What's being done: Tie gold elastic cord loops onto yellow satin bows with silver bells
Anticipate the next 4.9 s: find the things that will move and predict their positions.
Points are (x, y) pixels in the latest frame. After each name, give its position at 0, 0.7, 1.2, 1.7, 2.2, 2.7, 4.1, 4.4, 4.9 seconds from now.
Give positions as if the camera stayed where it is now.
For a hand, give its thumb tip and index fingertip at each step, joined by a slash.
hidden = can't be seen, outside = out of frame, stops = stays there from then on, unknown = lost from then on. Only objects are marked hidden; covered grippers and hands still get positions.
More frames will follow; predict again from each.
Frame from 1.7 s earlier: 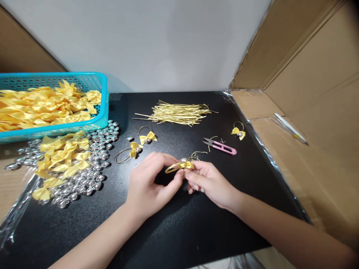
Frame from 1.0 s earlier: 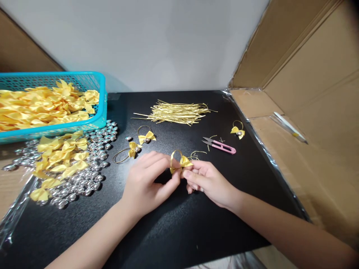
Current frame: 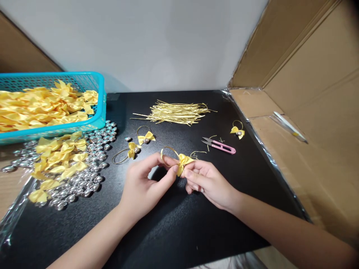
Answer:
yellow satin bow with gold loop and silver bell: (182, 163) (184, 162) (185, 162) (185, 161) (185, 162) (185, 162) (184, 162) (181, 159) (168, 150)
long thin gold cord: hidden hidden hidden hidden hidden hidden hidden (188, 171) (194, 156)
left hand: (175, 168)/(176, 170) (175, 169)/(176, 173) (177, 169)/(178, 173) (177, 168)/(178, 173) (177, 169)/(176, 168) (177, 170)/(177, 173) (175, 168)/(176, 173) (173, 165)/(174, 170) (161, 155)/(163, 158)
right hand: (183, 172)/(183, 178) (183, 172)/(182, 177) (183, 171)/(182, 176) (183, 171)/(181, 177) (183, 171)/(182, 176) (183, 172)/(181, 178) (182, 175)/(182, 179) (189, 166)/(192, 173) (232, 164)/(222, 162)

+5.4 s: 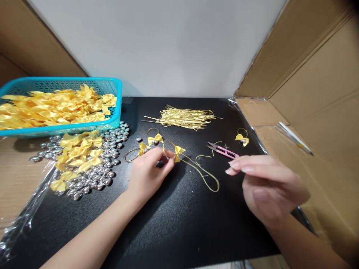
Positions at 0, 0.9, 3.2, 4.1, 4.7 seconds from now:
yellow satin bow with gold loop and silver bell: (178, 152) (191, 172) (198, 174) (201, 189) (203, 185)
long thin gold cord: (204, 174) (200, 181) (234, 171) (216, 177) hidden
left hand: (171, 157)/(172, 161) (190, 174)/(188, 182) (183, 193)/(197, 186) (181, 201)/(201, 187) (193, 192)/(199, 189)
right hand: (252, 183)/(243, 173) (198, 168)/(197, 176) (316, 138)/(331, 149) (205, 184)/(205, 193) (207, 180)/(212, 189)

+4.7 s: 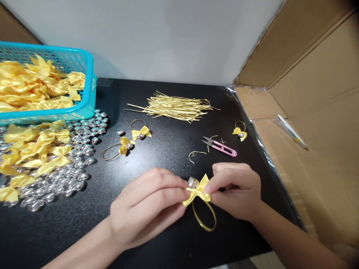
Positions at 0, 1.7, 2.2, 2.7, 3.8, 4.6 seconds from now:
yellow satin bow with gold loop and silver bell: (197, 193) (166, 154) (164, 150) (165, 155) (186, 176) (185, 173)
left hand: (184, 200)/(192, 199) (162, 157)/(159, 165) (159, 152)/(156, 159) (164, 155)/(158, 163) (186, 176)/(180, 184) (190, 175)/(192, 173)

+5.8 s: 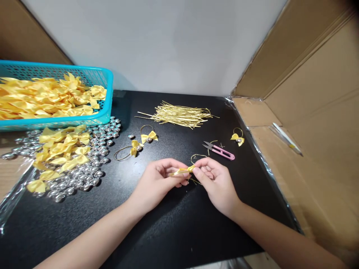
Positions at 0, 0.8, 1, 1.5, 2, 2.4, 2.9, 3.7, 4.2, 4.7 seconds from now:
yellow satin bow with gold loop and silver bell: (187, 170) (192, 170) (191, 173) (191, 173) (189, 172) (192, 175) (192, 172) (191, 176) (191, 178) (191, 174)
left hand: (191, 174)/(188, 173) (187, 182)/(194, 172) (193, 172)/(193, 170) (192, 172)/(195, 167) (192, 172)/(195, 162) (191, 178)/(194, 163) (187, 178)/(193, 162) (182, 177)/(183, 186) (181, 179)/(182, 189) (189, 176)/(191, 176)
right hand: (193, 169)/(193, 172) (193, 170)/(196, 173) (189, 174)/(195, 175) (189, 171)/(195, 171) (192, 171)/(190, 171) (190, 175)/(193, 178) (187, 174)/(196, 173) (192, 178)/(197, 180) (190, 181)/(198, 184) (193, 170)/(197, 177)

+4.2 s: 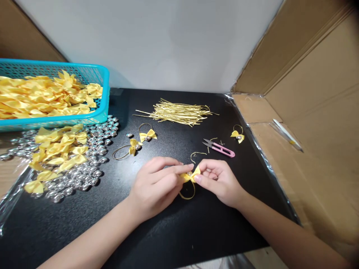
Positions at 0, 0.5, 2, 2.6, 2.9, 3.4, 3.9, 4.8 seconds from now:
yellow satin bow with gold loop and silver bell: (191, 176) (191, 173) (190, 170) (183, 163) (171, 153) (178, 160) (186, 165) (186, 167)
long thin gold cord: hidden hidden (199, 182) (212, 170) (232, 150) (189, 162) hidden hidden
left hand: (180, 177)/(182, 188) (189, 174)/(191, 174) (188, 180)/(191, 169) (182, 163)/(183, 163) (168, 153)/(170, 152) (175, 160)/(179, 159) (187, 167)/(190, 168) (189, 168)/(192, 166)
right hand: (190, 179)/(198, 182) (193, 168)/(197, 175) (189, 173)/(192, 176) (258, 140)/(258, 140) (358, 106)/outside (185, 169)/(185, 164) (187, 166)/(195, 170) (187, 165)/(194, 171)

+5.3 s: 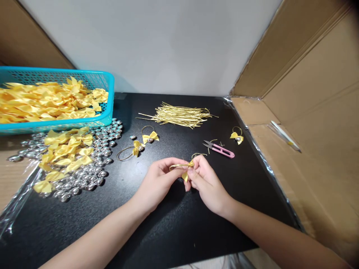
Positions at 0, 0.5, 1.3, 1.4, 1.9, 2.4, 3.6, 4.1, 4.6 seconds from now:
yellow satin bow with gold loop and silver bell: (186, 170) (161, 147) (174, 158) (179, 162) (183, 164) (183, 178) (181, 117) (191, 115) (195, 113)
long thin gold cord: hidden (179, 164) (185, 154) (187, 154) (189, 156) hidden (182, 140) (188, 139) (190, 138)
left hand: (191, 168)/(192, 168) (163, 144)/(161, 144) (175, 155)/(175, 158) (179, 159)/(179, 162) (185, 161)/(184, 164) (187, 173)/(186, 179) (182, 116)/(184, 123) (186, 115)/(190, 120) (189, 111)/(192, 116)
right hand: (187, 166)/(193, 172) (196, 176)/(194, 169) (187, 172)/(191, 172) (183, 174)/(187, 172) (187, 171)/(188, 178) (192, 195)/(191, 197) (188, 111)/(186, 134) (192, 122)/(197, 139) (193, 119)/(195, 135)

